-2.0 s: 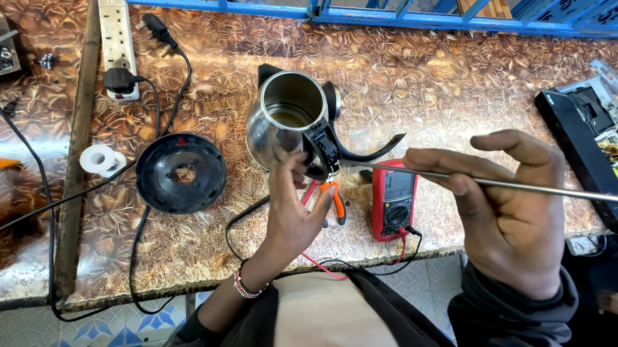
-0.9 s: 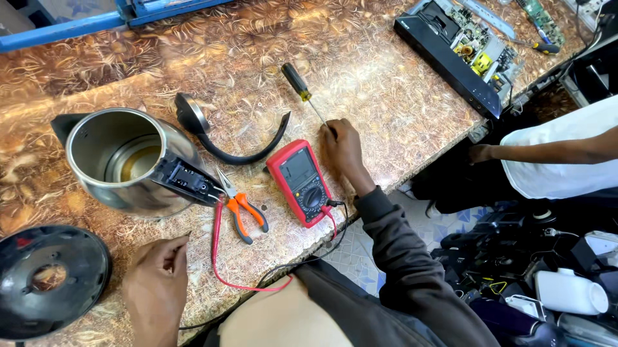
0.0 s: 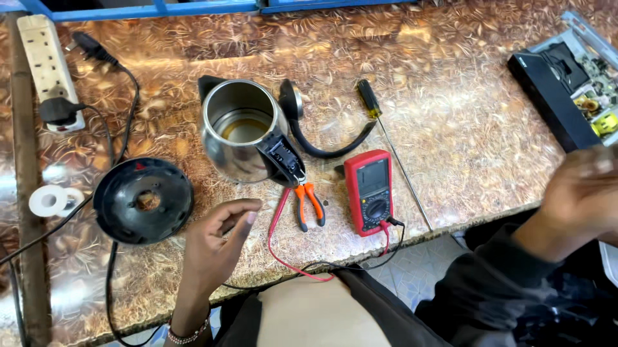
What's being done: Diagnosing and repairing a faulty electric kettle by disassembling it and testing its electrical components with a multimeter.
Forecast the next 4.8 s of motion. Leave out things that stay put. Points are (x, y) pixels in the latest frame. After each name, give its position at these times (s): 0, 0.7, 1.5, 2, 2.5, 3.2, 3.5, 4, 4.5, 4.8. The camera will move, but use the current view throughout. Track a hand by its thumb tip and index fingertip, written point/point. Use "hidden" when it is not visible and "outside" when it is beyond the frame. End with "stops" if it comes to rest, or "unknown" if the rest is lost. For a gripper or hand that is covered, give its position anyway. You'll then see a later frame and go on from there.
small black kettle switch: (285, 157) (276, 161) (277, 184) (267, 214) (274, 212) (255, 208) (261, 211) (230, 214) (277, 238) (301, 245)
left hand: (253, 216)/(260, 207) (288, 191)/(284, 179) (266, 206)/(259, 178) (262, 221)/(271, 200) (264, 214)/(276, 200) (239, 210)/(254, 195) (246, 214)/(265, 199) (212, 217)/(237, 205) (259, 235)/(276, 215) (279, 244)/(295, 220)
right hand: outside/(609, 158) (287, 174)/(275, 158) (293, 193)/(287, 182) (279, 219)/(274, 211) (291, 215)/(289, 212) (287, 221)/(284, 204) (269, 225)/(268, 228) (264, 240)/(262, 244) (289, 260)/(290, 222) (297, 263)/(305, 232)

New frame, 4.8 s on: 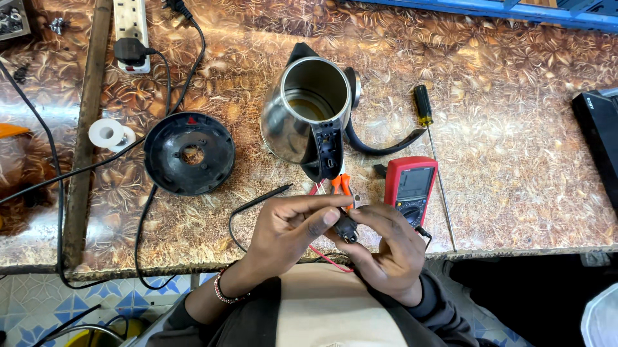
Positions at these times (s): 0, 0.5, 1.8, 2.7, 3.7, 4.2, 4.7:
small black kettle switch: (344, 227) (350, 239) (349, 233) (263, 211) (296, 266) (266, 239) (274, 236)
left hand: (336, 217)/(350, 199) (335, 238)/(356, 222) (339, 239)/(350, 210) (268, 222)/(266, 200) (232, 322)/(252, 274) outside outside
right hand: (342, 241)/(356, 214) (347, 252)/(370, 230) (357, 249)/(366, 226) (372, 233)/(364, 224) (294, 276)/(288, 255) (264, 251)/(262, 229) (273, 246)/(268, 224)

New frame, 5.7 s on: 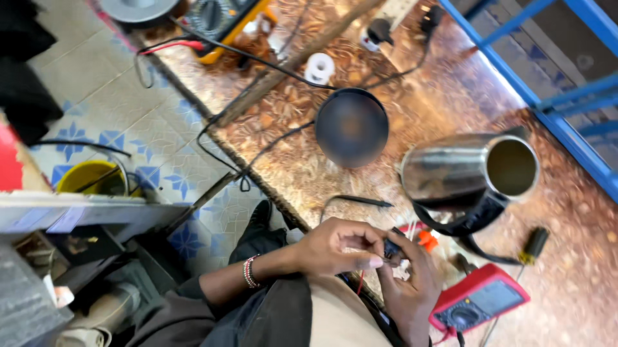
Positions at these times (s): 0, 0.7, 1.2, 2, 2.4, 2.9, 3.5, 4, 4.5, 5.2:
small black kettle switch: (392, 247) (452, 237) (445, 227) (447, 241) (436, 235) (442, 236) (450, 238) (447, 237) (450, 241) (454, 246)
small thin metal pin: (388, 261) (454, 253) (458, 253) (464, 253) (457, 250) (447, 248) (445, 248) (451, 249) (455, 254) (456, 257)
left hand: (374, 257)/(377, 252) (442, 253)/(428, 248) (447, 238)/(442, 214) (438, 241)/(443, 229) (436, 251)/(441, 229) (441, 235)/(444, 238) (453, 235)/(452, 244) (450, 232)/(449, 244) (453, 237)/(453, 249) (457, 242)/(458, 252)
right hand: (378, 250)/(394, 235) (498, 263)/(481, 257) (459, 260)/(461, 247) (473, 271)/(467, 258) (476, 273)/(473, 260) (460, 265)/(456, 252) (452, 266)/(453, 257) (455, 266)/(460, 257) (467, 271)/(461, 262) (471, 275)/(462, 265)

